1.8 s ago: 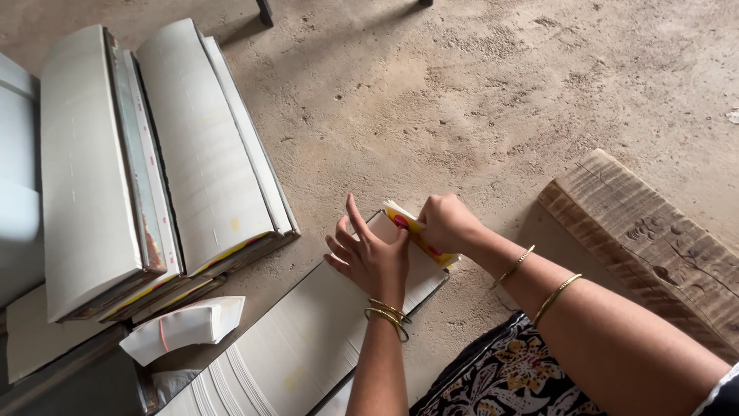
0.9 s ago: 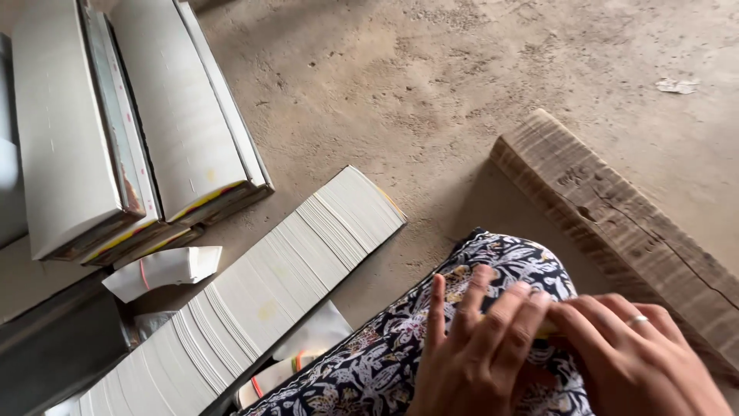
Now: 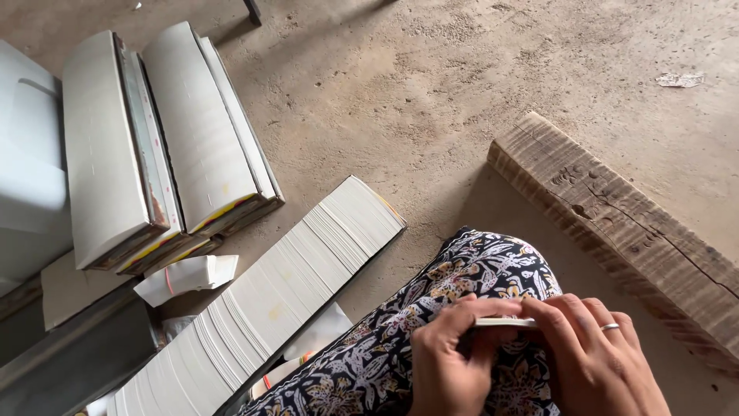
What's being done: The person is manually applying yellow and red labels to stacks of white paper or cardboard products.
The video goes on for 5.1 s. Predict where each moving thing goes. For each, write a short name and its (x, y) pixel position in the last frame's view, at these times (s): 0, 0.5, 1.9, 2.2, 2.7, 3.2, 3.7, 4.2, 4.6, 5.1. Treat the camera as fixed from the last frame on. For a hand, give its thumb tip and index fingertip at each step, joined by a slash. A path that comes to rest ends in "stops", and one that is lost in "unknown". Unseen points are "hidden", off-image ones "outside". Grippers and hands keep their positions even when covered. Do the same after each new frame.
thin stack of yellow and red printed cards: (506, 324) (443, 211) (374, 176) (378, 183) (383, 187) (383, 185) (384, 190) (380, 189) (380, 193) (383, 198)
left hand: (506, 323)/(500, 293) (441, 212)/(444, 202) (369, 181)/(310, 149) (374, 175)/(310, 150) (371, 175)/(310, 150) (365, 177)/(311, 147) (365, 180)/(313, 148) (366, 169)/(311, 148) (363, 172)/(315, 148) (364, 177)/(313, 148)
right hand: (557, 346)/(532, 297) (464, 227)/(468, 210) (365, 165)/(378, 170) (361, 168)/(375, 173) (362, 175)/(373, 177) (384, 190)/(388, 186) (397, 212)/(399, 192) (367, 173)/(371, 167) (361, 180)/(375, 179) (365, 184)/(382, 186)

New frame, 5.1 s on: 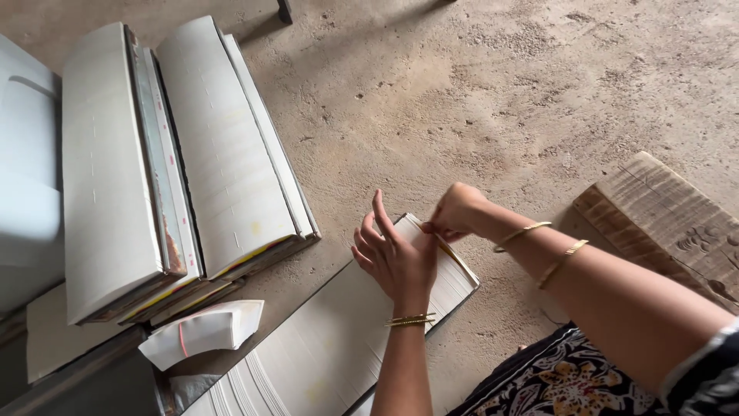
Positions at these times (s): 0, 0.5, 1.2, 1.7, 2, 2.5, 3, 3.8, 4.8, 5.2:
cream paper bundle with orange and red rubber bands: hidden hidden outside outside outside outside (400, 313) (450, 239) (374, 232) (408, 215)
left hand: (432, 229)/(372, 192) (428, 239)/(368, 194) (426, 241)/(369, 195) (444, 243)/(387, 202) (399, 318)/(385, 287) outside (412, 333)/(377, 286) (466, 246)/(468, 206) (401, 264)/(384, 226) (442, 251)/(427, 217)
right hand: (422, 229)/(443, 233) (459, 258)/(460, 257) (467, 268)/(471, 264) (473, 260)/(474, 265) (482, 247)/(481, 248) (434, 265)/(436, 257) (519, 138)/(506, 136) (559, 110)/(541, 108) (575, 112)/(554, 110) (571, 113)/(550, 112)

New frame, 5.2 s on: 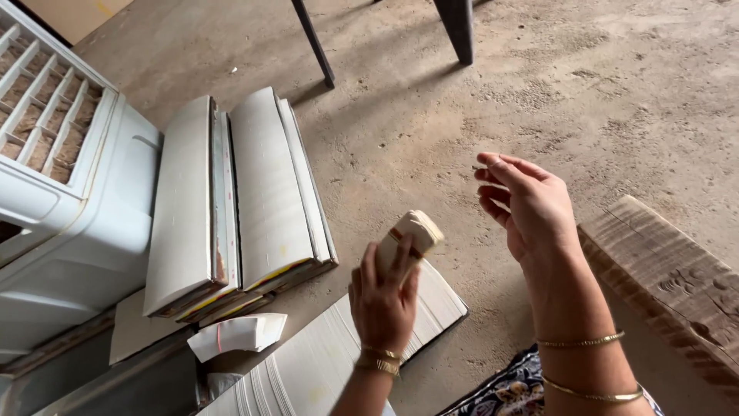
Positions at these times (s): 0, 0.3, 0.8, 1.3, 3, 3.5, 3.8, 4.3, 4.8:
cream paper bundle with orange and red rubber bands: (405, 243) (401, 241) (517, 347) stops
long metal tray packed with white cards: (312, 364) (312, 364) (312, 364) (330, 356) (325, 364) stops
left hand: (418, 272)/(401, 241) (401, 248)/(396, 213) (427, 364)/(432, 333) outside outside outside outside outside outside
right hand: (492, 158)/(481, 158) (500, 156)/(489, 155) (417, 224)/(417, 220) (427, 246)/(443, 255) unknown

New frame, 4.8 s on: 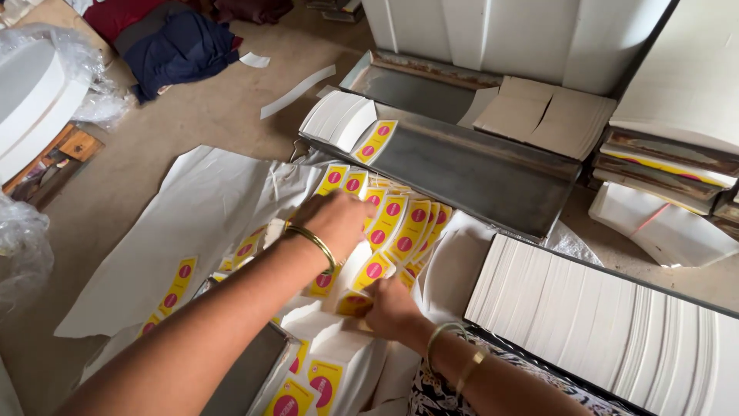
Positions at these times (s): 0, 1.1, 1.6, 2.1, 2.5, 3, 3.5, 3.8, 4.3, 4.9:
thin stack of yellow and red printed cards: (365, 284) outside outside outside outside outside outside outside outside outside
long metal tray packed with white cards: (687, 352) (687, 352) (687, 352) (649, 375) (611, 360) (502, 311) stops
left hand: (360, 237)/(371, 224) outside outside/(342, 407) (441, 262)/(419, 264) (418, 274)/(401, 273) (563, 278)/(565, 253) (728, 356)/outside outside outside outside
right hand: (369, 308)/(369, 292) outside outside outside outside outside outside outside outside outside

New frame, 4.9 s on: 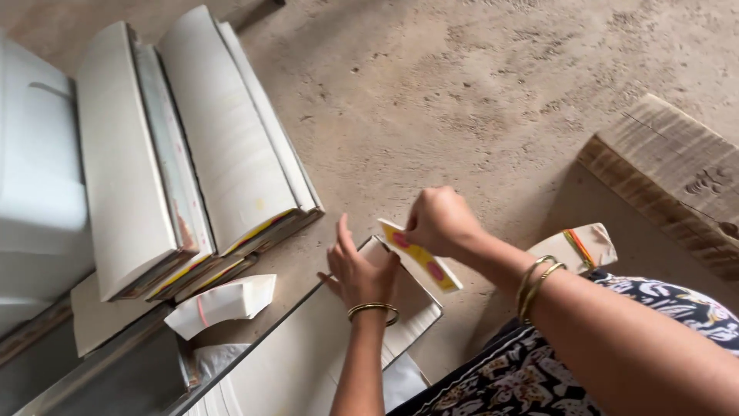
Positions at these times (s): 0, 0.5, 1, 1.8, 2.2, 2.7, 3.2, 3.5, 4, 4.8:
thin stack of yellow and red printed cards: (420, 255) (411, 262) (407, 261) (406, 259) (399, 255) (404, 260) (407, 270) (410, 272) (407, 270) (401, 268)
left hand: (405, 248)/(342, 215) (403, 240)/(327, 218) (397, 246)/(326, 218) (395, 254)/(328, 216) (393, 249)/(326, 217) (392, 252)/(326, 220) (395, 246)/(331, 219) (393, 242)/(333, 219) (386, 262)/(325, 221) (383, 266)/(326, 225)
right hand: (398, 237)/(412, 229) (393, 243)/(404, 239) (390, 245)/(401, 239) (436, 278)/(433, 263) (423, 273)/(427, 268) (431, 294)/(436, 287) (389, 242)/(392, 239) (389, 242)/(388, 239) (416, 283)/(424, 278) (418, 271)/(417, 273)

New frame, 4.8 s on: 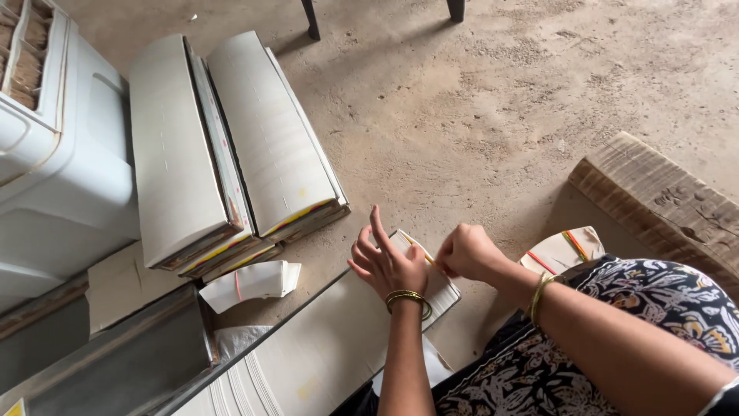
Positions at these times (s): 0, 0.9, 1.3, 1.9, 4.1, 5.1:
cream paper bundle with orange and red rubber bands: (561, 253) (540, 261) (529, 208) (425, 245) hidden hidden
left hand: (413, 251)/(371, 207) (529, 267)/(526, 236) (528, 206)/(517, 207) (429, 243)/(414, 208) outside outside
right hand: (442, 259)/(441, 261) (478, 114)/(470, 117) (549, 78)/(538, 80) (544, 83)/(532, 87) unknown

